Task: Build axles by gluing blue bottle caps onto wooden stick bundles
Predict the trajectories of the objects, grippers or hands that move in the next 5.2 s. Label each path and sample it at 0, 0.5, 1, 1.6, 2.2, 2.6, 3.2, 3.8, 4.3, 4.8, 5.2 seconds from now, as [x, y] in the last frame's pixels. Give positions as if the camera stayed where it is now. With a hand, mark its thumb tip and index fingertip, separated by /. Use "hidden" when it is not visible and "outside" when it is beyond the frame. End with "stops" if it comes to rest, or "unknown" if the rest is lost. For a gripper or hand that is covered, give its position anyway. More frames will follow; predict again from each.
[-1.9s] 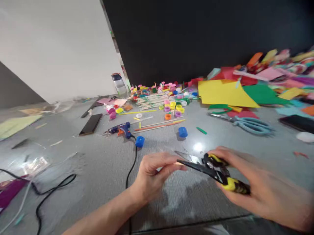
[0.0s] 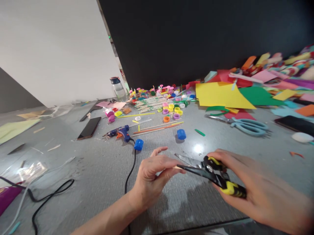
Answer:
black and yellow snips: [217, 173] [218, 170] [218, 174] [220, 173] [219, 133] [221, 138] stops
bundle of short wooden sticks: [178, 168] [181, 168] [181, 168] [183, 170] [173, 156] [172, 157] [171, 156] [168, 158] [168, 160] [169, 158] [170, 155]
left hand: [181, 169]/[186, 173] [182, 171]/[187, 174] [181, 171]/[188, 179] [182, 171]/[190, 178] [178, 159]/[179, 164] [175, 164]/[176, 169] [173, 162]/[174, 166] [172, 161]/[169, 169] [172, 163]/[168, 170] [173, 162]/[169, 169] [171, 160]/[169, 167]
right hand: [218, 187]/[209, 157] [219, 182]/[211, 158] [220, 188]/[209, 159] [225, 185]/[214, 161] [213, 138]/[221, 134] [172, 160]/[173, 162] [169, 158]/[169, 162] [167, 160]/[168, 165] [165, 163]/[171, 168] [164, 163]/[172, 167] [165, 158]/[171, 163]

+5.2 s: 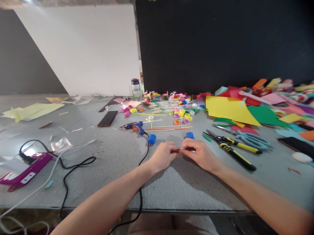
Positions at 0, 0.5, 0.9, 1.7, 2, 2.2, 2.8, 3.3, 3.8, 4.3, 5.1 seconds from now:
blue bottle cap wheel: [152, 139] [152, 139] [152, 139] [152, 139] [152, 139] [152, 139] [152, 139] [152, 139] [152, 139] [152, 138] [166, 138]
left hand: [180, 155]/[178, 160] [182, 153]/[182, 158] [183, 152]/[184, 158] [179, 150]/[179, 155] [176, 146]/[176, 156] [177, 148]/[175, 158] [179, 146]/[178, 155] [178, 147]/[178, 155] [167, 134]/[167, 134] [151, 143]/[156, 138] [163, 142]/[169, 136]
right hand: [178, 149]/[182, 155] [180, 146]/[183, 152] [181, 143]/[186, 150] [183, 150]/[183, 154] [183, 148]/[184, 154] [183, 151]/[186, 157] [182, 151]/[186, 157] [182, 151]/[188, 157] [184, 146]/[187, 153] [183, 147]/[184, 152] [191, 140]/[186, 129]

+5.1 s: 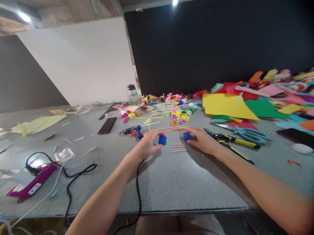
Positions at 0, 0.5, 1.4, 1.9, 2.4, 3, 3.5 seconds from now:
blue bottle cap wheel: [162, 140] [164, 139] [166, 138] [166, 139] [163, 135] [127, 124] [120, 128]
blue bottle cap wheel: [187, 136] [191, 141] [211, 151] [205, 150] [193, 137] [188, 138] [182, 140]
left hand: [160, 145]/[165, 138] [161, 144]/[166, 136] [164, 144]/[168, 136] [164, 144]/[169, 136] [164, 140]/[164, 131] [132, 128]/[125, 121] [125, 131]/[117, 124]
right hand: [188, 140]/[183, 130] [196, 148]/[192, 134] [210, 168]/[207, 146] [202, 165]/[197, 146] [192, 140]/[196, 140] [156, 137]/[159, 136] [132, 134]/[136, 131]

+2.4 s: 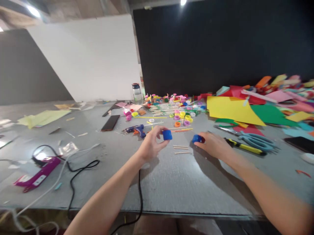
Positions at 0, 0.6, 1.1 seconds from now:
blue bottle cap wheel: [167, 135] [133, 122] [126, 126]
blue bottle cap wheel: [197, 139] [192, 140] [186, 142]
left hand: [167, 140]/[168, 132] [137, 127]/[130, 120] [130, 129]/[122, 122]
right hand: [195, 142]/[199, 143] [159, 137]/[162, 136] [135, 133]/[138, 130]

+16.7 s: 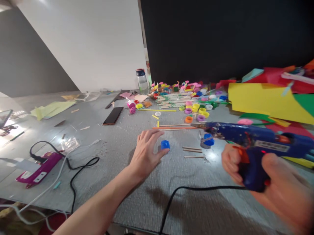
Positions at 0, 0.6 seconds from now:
bundle of short wooden sticks: [193, 152] [198, 155]
left hand: [167, 150]/[166, 137] [197, 155]/[191, 155]

